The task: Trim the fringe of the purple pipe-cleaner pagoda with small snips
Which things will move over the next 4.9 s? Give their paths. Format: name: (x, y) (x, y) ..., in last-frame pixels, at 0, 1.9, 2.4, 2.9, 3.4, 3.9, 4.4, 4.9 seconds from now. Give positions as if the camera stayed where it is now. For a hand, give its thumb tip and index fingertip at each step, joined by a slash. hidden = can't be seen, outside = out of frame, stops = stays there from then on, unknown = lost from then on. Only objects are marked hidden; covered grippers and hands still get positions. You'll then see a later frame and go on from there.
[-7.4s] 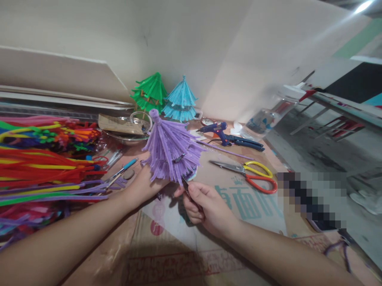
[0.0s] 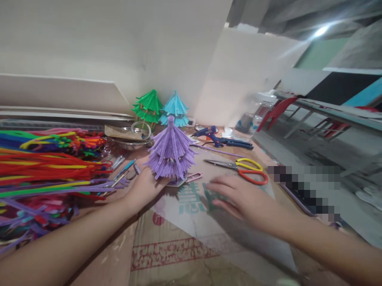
small pink thread snips: (190, 180) hidden (203, 184) (202, 183) (204, 180) stops
left hand: (171, 172)/(172, 166) (173, 171)/(170, 163) (170, 172)/(171, 167) (173, 173)/(173, 165) (178, 176)/(175, 165) (179, 177)/(176, 167) (179, 177)/(176, 169) (178, 172)/(174, 163)

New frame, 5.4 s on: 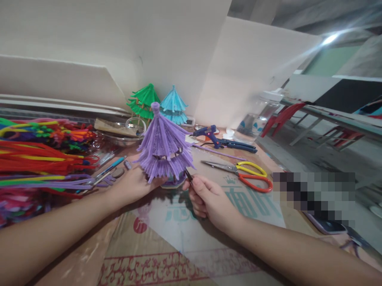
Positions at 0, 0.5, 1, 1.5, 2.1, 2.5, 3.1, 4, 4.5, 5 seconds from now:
purple pipe-cleaner pagoda: (164, 147) (165, 148) (164, 147) (164, 147) (165, 148) (164, 147) (163, 147) (157, 142) stops
left hand: (168, 175)/(165, 171) (168, 174)/(166, 172) (167, 175)/(167, 171) (168, 174)/(166, 171) (168, 175)/(167, 170) (167, 175)/(167, 166) (167, 176)/(167, 171) (162, 166)/(162, 156) stops

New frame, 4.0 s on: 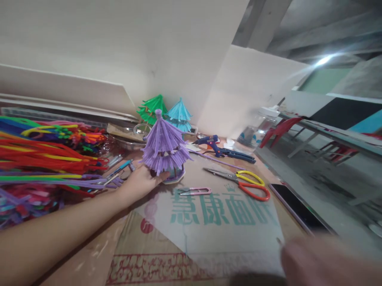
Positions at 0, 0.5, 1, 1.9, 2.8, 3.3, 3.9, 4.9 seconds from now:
purple pipe-cleaner pagoda: (165, 148) (165, 149) (164, 149) (167, 150) (173, 154) stops
left hand: (169, 170)/(168, 161) (170, 170)/(169, 161) (170, 171)/(171, 162) (172, 175)/(172, 169) (175, 179)/(172, 180) stops

